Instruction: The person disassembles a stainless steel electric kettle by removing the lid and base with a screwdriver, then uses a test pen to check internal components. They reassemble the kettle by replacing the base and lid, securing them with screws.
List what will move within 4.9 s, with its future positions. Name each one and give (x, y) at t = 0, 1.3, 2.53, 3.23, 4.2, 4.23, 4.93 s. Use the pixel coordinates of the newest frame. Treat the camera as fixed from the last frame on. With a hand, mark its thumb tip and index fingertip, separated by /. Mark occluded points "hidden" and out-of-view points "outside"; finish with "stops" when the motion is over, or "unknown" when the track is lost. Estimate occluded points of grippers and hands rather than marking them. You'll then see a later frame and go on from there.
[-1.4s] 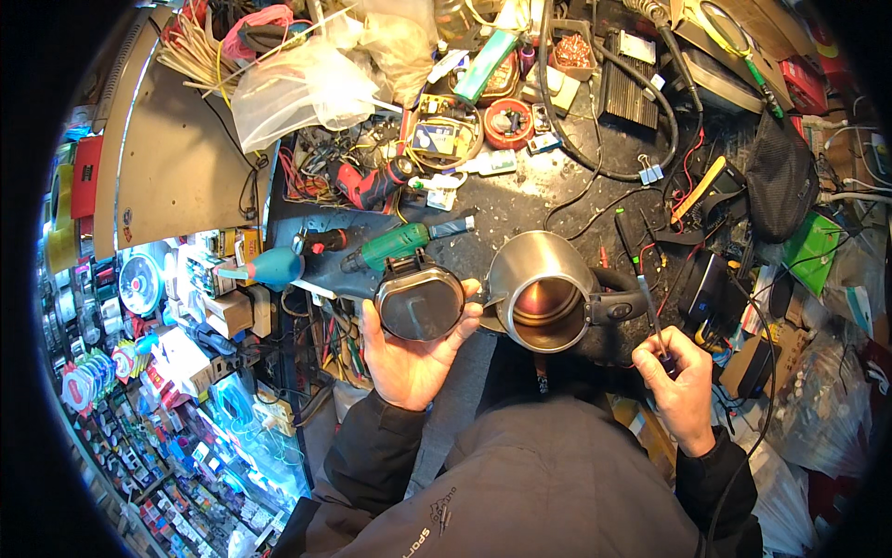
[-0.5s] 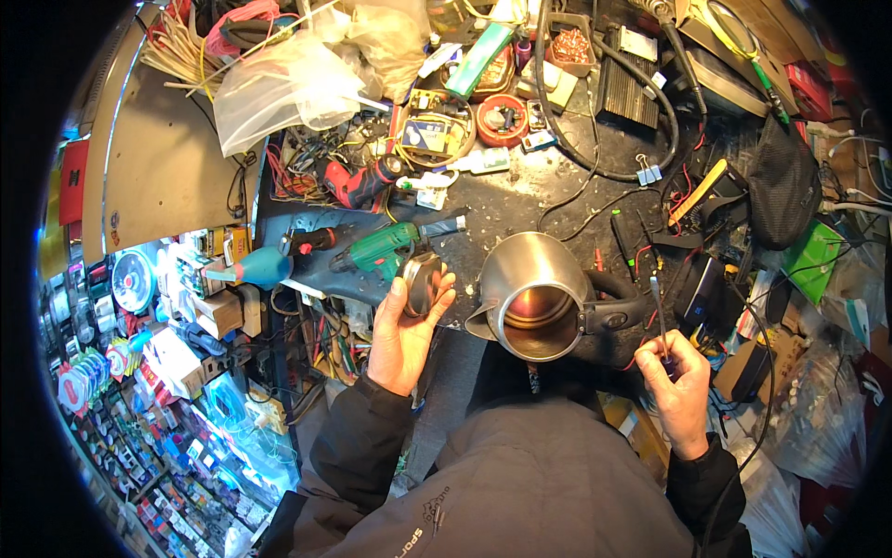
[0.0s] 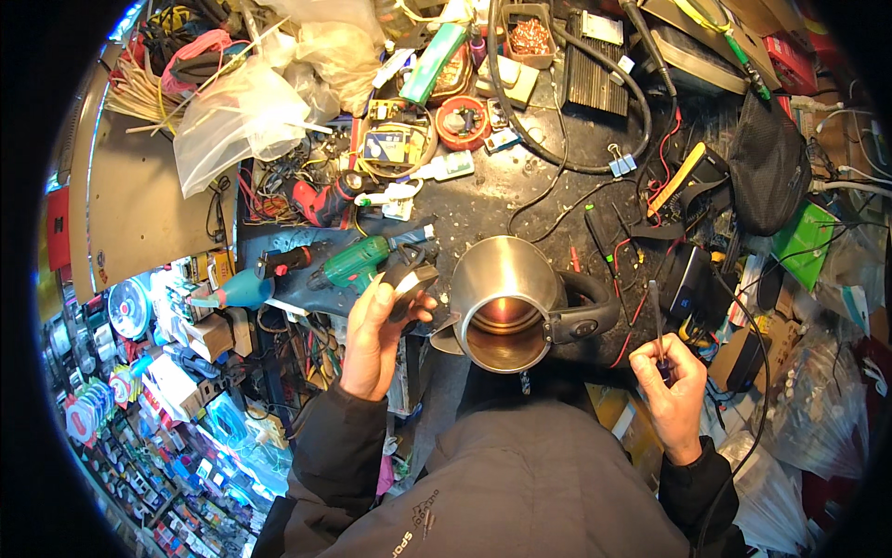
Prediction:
round black kettle lid: (410, 283) (471, 206) (447, 227) stops
small purple-handled screwdriver: (659, 336) (656, 334) (569, 223) stops
black and green screwdriver: (601, 240) (601, 240) (602, 238) (711, 471) (568, 472) (566, 472) (533, 477)
stainless steel electric kettle: (506, 304) (506, 304) (506, 304) (506, 304) (506, 304) (506, 304) (482, 302)
left hand: (383, 284)/(414, 271) (481, 228)/(462, 175) (433, 381)/(433, 376) (546, 341)/(523, 296) (555, 323)/(540, 295) (554, 325)/(540, 296) (560, 320)/(548, 306)
right hand: (633, 357)/(636, 365) (636, 357)/(633, 356) (601, 233)/(614, 209) unknown

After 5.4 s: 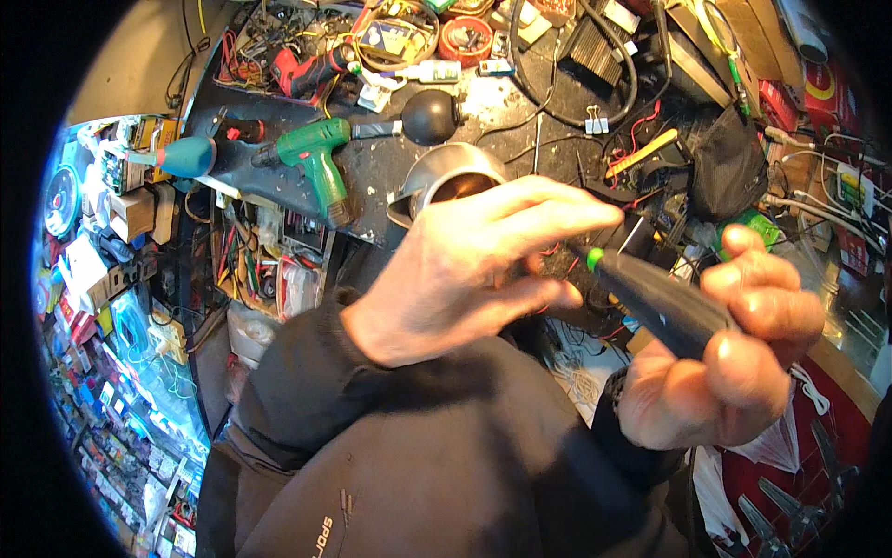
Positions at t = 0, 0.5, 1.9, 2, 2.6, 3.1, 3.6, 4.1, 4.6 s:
black and green screwdriver: (613, 269) (644, 249) (631, 249) (633, 270) (635, 273) (637, 270) (644, 310) (630, 301) (627, 294)
left hand: (554, 299)/(582, 225) (667, 341)/(683, 214) (633, 269)/(631, 185) (598, 249)/(624, 185) (514, 220)/(520, 196) (502, 210)/(518, 193) (505, 209)/(506, 199) (498, 182)/(495, 184) (478, 224)/(516, 214)
right hand: (661, 457)/(728, 360) (740, 316)/(773, 202) (701, 300)/(770, 167) (698, 299)/(773, 165) (672, 277)/(783, 164) (710, 317)/(830, 177) (648, 318)/(803, 277) (641, 307)/(769, 269) (627, 304)/(738, 277)

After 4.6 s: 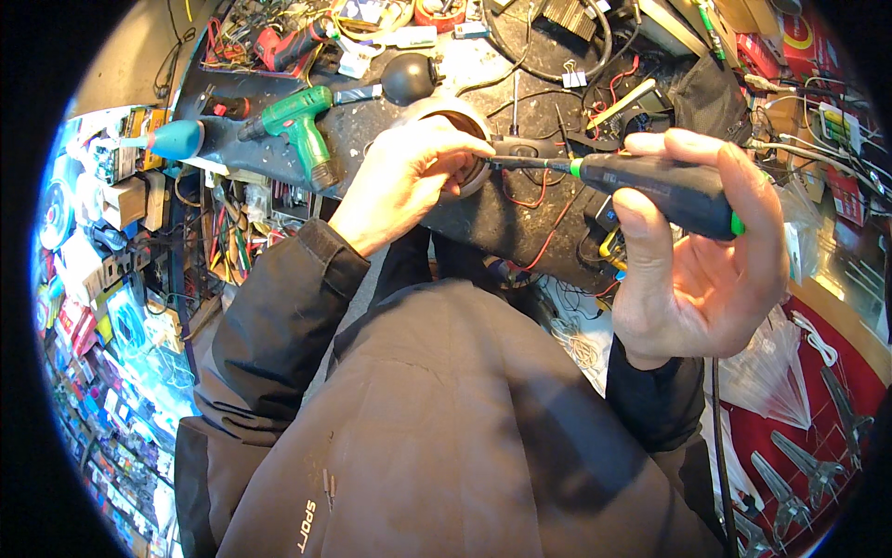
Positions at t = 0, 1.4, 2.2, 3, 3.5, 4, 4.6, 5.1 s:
black and green screwdriver: (592, 170) (602, 173) (604, 161) (590, 161) (596, 148) (596, 146) (588, 172) (599, 160)
left hand: (455, 166)/(492, 152) (586, 247)/(608, 145) (626, 236)/(602, 132) (621, 191)/(642, 79) (598, 250)/(595, 124) (583, 197)/(575, 126) (574, 216)/(570, 130) (533, 192)/(532, 112)
right hand: (600, 195)/(701, 125) (661, 262)/(693, 122) (661, 205)/(710, 106) (658, 204)/(695, 78) (688, 188)/(718, 84) (738, 212)/(727, 63) (644, 295)/(685, 135) (704, 232)/(727, 78)

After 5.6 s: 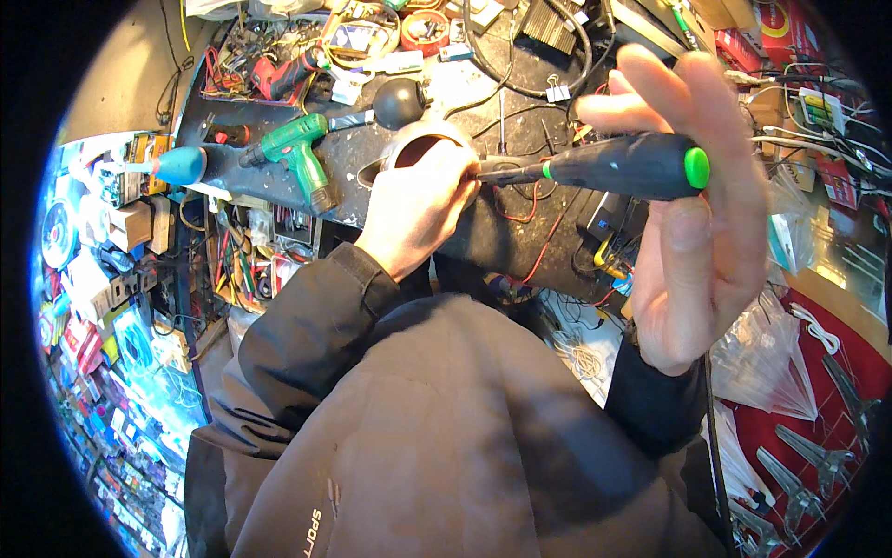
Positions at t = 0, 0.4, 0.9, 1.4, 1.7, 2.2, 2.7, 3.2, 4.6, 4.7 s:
black and green screwdriver: (571, 167) (675, 189) (559, 170) hidden hidden hidden (553, 186) stops
curved black kettle handle cover: (513, 166) (513, 166) (513, 166) (513, 178) (514, 181) (522, 175) (620, 117) (551, 117) (548, 108) (548, 108)
left hand: (471, 185)/(473, 168) (467, 186)/(467, 167) (458, 198)/(452, 185) (461, 192)/(446, 192) (464, 190)/(448, 188) (443, 113)/(426, 142) (437, 96)/(442, 92) (460, 105)/(460, 106) (392, 190)/(380, 149) (387, 189)/(378, 153)
right hand: (690, 229)/(709, 50) (790, 232)/(848, 161) (549, 172)/(557, 145) (523, 190)/(519, 158) (527, 193)/(520, 162) (538, 188)/(533, 162) (593, 168)/(609, 146) (540, 140)/(546, 128) (524, 197)/(525, 157) (525, 196)/(525, 158)

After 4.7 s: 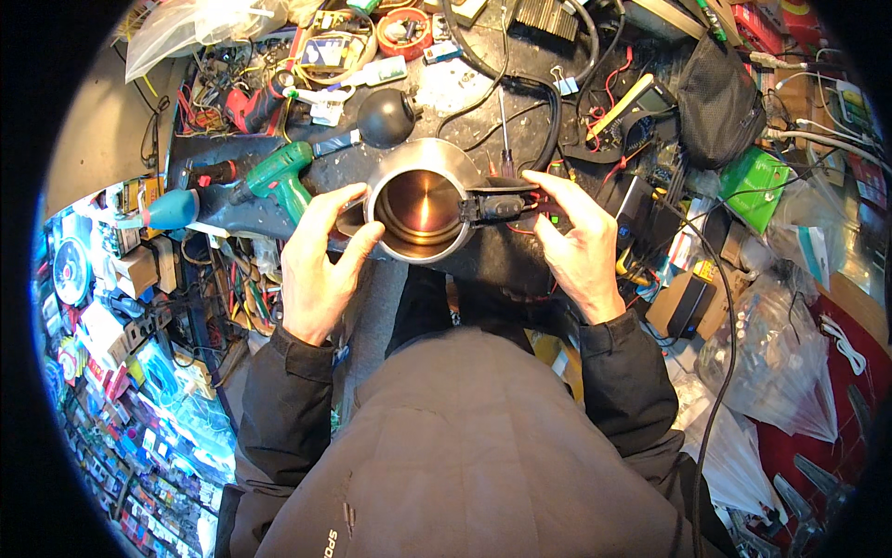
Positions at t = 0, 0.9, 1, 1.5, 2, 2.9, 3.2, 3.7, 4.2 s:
stainless steel electric kettle: (425, 201) (409, 200) (419, 201) (443, 180) (446, 181) (390, 181) (389, 180) (384, 179) (392, 176)
left hand: (378, 227)/(363, 187) (333, 220)/(328, 192) (356, 229)/(341, 207) (456, 228)/(458, 173) (465, 223)/(466, 176) (467, 222)/(470, 160) (469, 224)/(472, 163) (474, 213)/(475, 165) (482, 231)/(479, 180)
right hand: (535, 215)/(531, 173) (514, 212)/(511, 172) (546, 206)/(546, 170) (552, 224)/(569, 211) (481, 223)/(512, 197) (483, 215)/(521, 185) (486, 215)/(524, 186) (486, 209)/(520, 182) (499, 221)/(525, 190)

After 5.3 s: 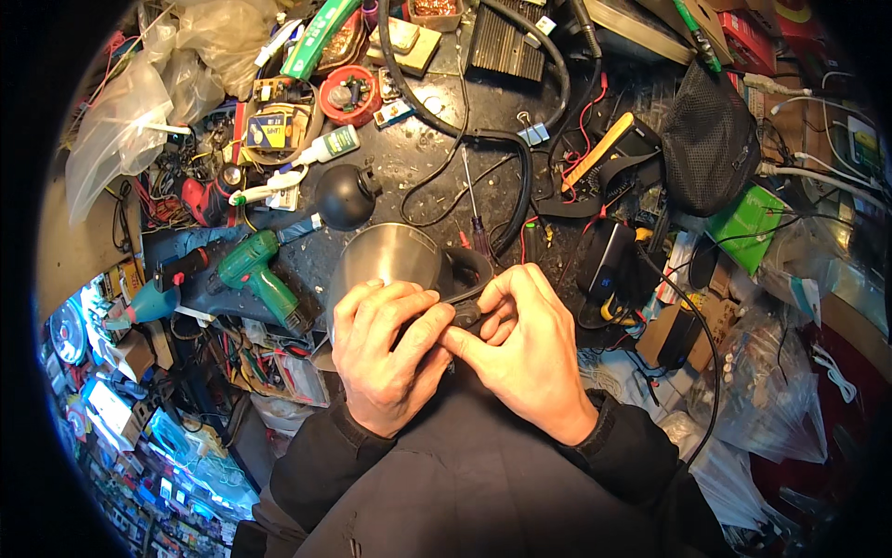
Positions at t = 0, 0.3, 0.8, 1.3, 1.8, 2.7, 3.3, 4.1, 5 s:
stainless steel electric kettle: (390, 276) (385, 274) (384, 270) (373, 274) (374, 282) (367, 275) (361, 286) (347, 304) (350, 293)
left hand: (442, 345)/(444, 308) (446, 352)/(448, 316) (456, 360)/(434, 348) (452, 353)/(438, 353) (457, 361)/(449, 371) (452, 352)/(437, 357) (462, 343)/(456, 305) (465, 344)/(445, 296) (451, 346)/(442, 301)
right hand: (446, 335)/(487, 304) (450, 344)/(487, 311) (457, 355)/(492, 315) (466, 354)/(502, 311) (469, 370)/(515, 330) (463, 348)/(499, 309) (481, 335)/(487, 309) (497, 332)/(474, 302) (488, 339)/(502, 311)

